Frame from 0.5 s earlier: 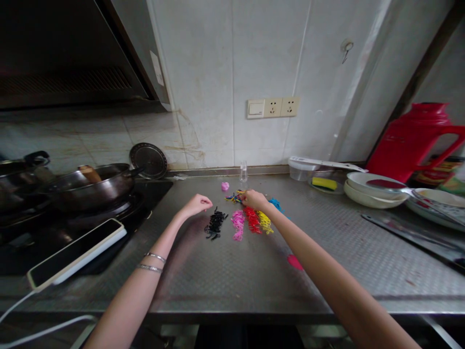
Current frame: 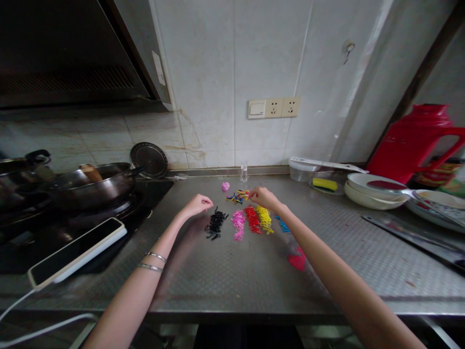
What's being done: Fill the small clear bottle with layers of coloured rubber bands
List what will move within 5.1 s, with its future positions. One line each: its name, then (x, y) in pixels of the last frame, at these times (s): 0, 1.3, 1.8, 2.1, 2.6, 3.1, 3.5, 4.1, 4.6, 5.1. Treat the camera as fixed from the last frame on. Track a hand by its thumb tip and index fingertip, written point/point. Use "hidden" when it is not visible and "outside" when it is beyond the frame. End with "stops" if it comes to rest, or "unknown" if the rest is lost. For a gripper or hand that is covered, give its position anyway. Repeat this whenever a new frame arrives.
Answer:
blue rubber band: hidden (236, 198) (242, 189) (271, 199) hidden hidden hidden hidden hidden hidden
left hand: (213, 206)/(213, 208) (235, 198)/(236, 198) (241, 188)/(241, 188) (271, 199)/(270, 198) (239, 186)/(236, 194) (214, 189)/(214, 196) stops
right hand: (252, 198)/(250, 198) (277, 196)/(275, 197) (277, 196)/(274, 196) (283, 193)/(280, 193) (281, 194)/(280, 195) (276, 196)/(274, 196) (260, 196)/(258, 194) (254, 195)/(253, 194) (259, 192)/(258, 191) (256, 192)/(254, 190)

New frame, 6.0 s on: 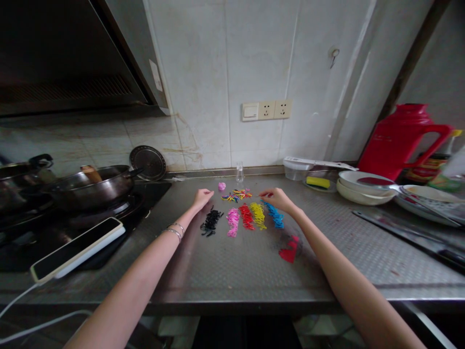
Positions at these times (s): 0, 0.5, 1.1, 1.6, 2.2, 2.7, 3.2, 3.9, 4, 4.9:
left hand: (214, 192)/(213, 195) (231, 202)/(230, 203) (248, 201)/(248, 201) (240, 196)/(240, 197) (214, 192)/(215, 196) (214, 192)/(215, 197) (214, 192)/(215, 197) (223, 198)/(224, 198) stops
right hand: (264, 198)/(259, 197) (264, 200)/(259, 199) (266, 200)/(261, 197) (267, 200)/(263, 198) (262, 197)/(258, 195) (252, 194)/(250, 192) (254, 188)/(251, 186) (251, 200)/(245, 202) (251, 198)/(245, 199) (253, 188)/(248, 191)

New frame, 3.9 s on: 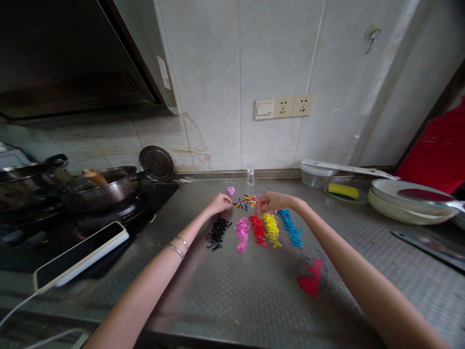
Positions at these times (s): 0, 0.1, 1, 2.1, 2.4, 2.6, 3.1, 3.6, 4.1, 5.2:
black rubber band: hidden hidden (236, 203) (231, 202) (224, 205) (219, 214) hidden hidden hidden hidden
black rubber band: hidden hidden hidden hidden hidden hidden (246, 208) (243, 201) (214, 231) hidden
left hand: (232, 206)/(233, 206) (235, 206)/(235, 206) (234, 205)/(235, 205) (229, 202)/(231, 203) (219, 205)/(221, 206) (217, 216)/(216, 216) (219, 202)/(219, 204) (224, 199)/(226, 200) (228, 204)/(231, 202) (234, 199)/(235, 201)
right hand: (264, 212)/(257, 213) (264, 208)/(257, 209) (266, 198)/(260, 199) (268, 198)/(263, 200) (266, 201)/(263, 204) (260, 203)/(258, 203) (248, 210)/(248, 210) (245, 202)/(244, 203) (217, 232)/(214, 231) (269, 196)/(266, 197)

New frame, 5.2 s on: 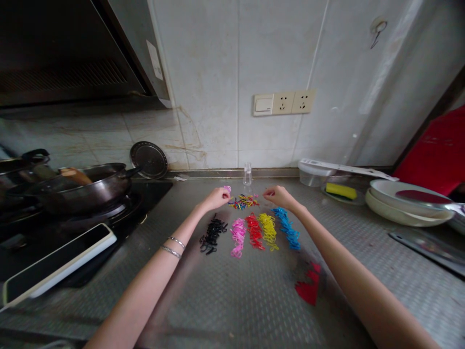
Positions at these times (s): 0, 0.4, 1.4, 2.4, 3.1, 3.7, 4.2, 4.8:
yellow rubber band: (230, 199) (269, 216) hidden hidden hidden hidden hidden hidden
left hand: (230, 199)/(231, 202) (265, 218)/(266, 220) (233, 197)/(233, 199) (228, 203)/(230, 207) (256, 205)/(256, 207) (230, 199)/(231, 201) (230, 204)/(232, 205) (234, 206)/(235, 206)
right hand: (267, 197)/(264, 197) (263, 201)/(260, 201) (261, 199)/(260, 199) (274, 206)/(272, 207) (273, 202)/(270, 203) (259, 204)/(256, 201) stops

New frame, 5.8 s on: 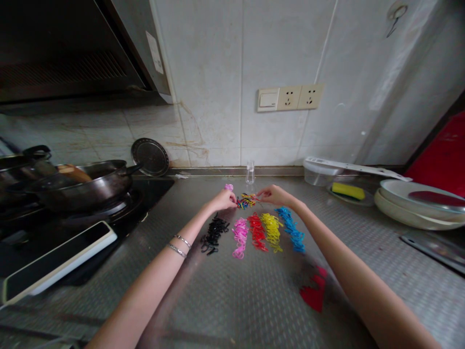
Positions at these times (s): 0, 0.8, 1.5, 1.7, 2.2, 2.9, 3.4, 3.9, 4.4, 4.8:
left hand: (237, 207)/(237, 206) (234, 204)/(237, 206) (255, 219)/(260, 220) (258, 220)/(266, 224) (260, 222)/(267, 228) (233, 196)/(238, 198) (231, 199)/(235, 201) (232, 203)/(234, 203) (234, 206)/(235, 205) (231, 200)/(232, 201)
right hand: (262, 200)/(257, 197) (266, 211)/(260, 212) (269, 215)/(268, 214) (270, 214)/(268, 213) (270, 213)/(268, 213) (266, 200)/(261, 199) (256, 202)/(250, 200) (252, 204)/(247, 203) (249, 215)/(240, 215) (261, 198)/(254, 198)

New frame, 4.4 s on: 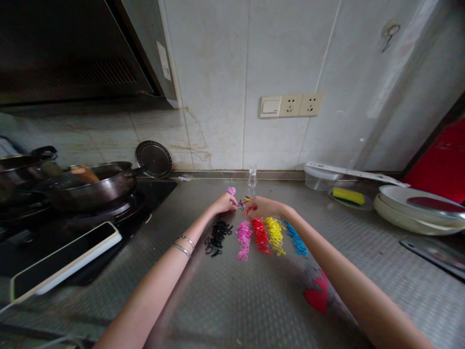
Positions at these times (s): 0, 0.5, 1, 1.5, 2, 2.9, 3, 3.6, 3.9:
left hand: (237, 209)/(238, 208) (235, 203)/(236, 204) (264, 216)/(266, 217) (250, 199)/(250, 201) (239, 196)/(239, 198) (230, 203)/(232, 202) (230, 203)/(233, 203) (235, 206)/(237, 207) (243, 225)/(245, 226)
right hand: (253, 217)/(244, 218) (265, 201)/(258, 202) (270, 202)/(264, 201) (273, 197)/(267, 194) (264, 198)/(258, 195) (251, 223)/(237, 221) (253, 225)/(238, 223) (264, 207)/(256, 206) (262, 208)/(255, 208)

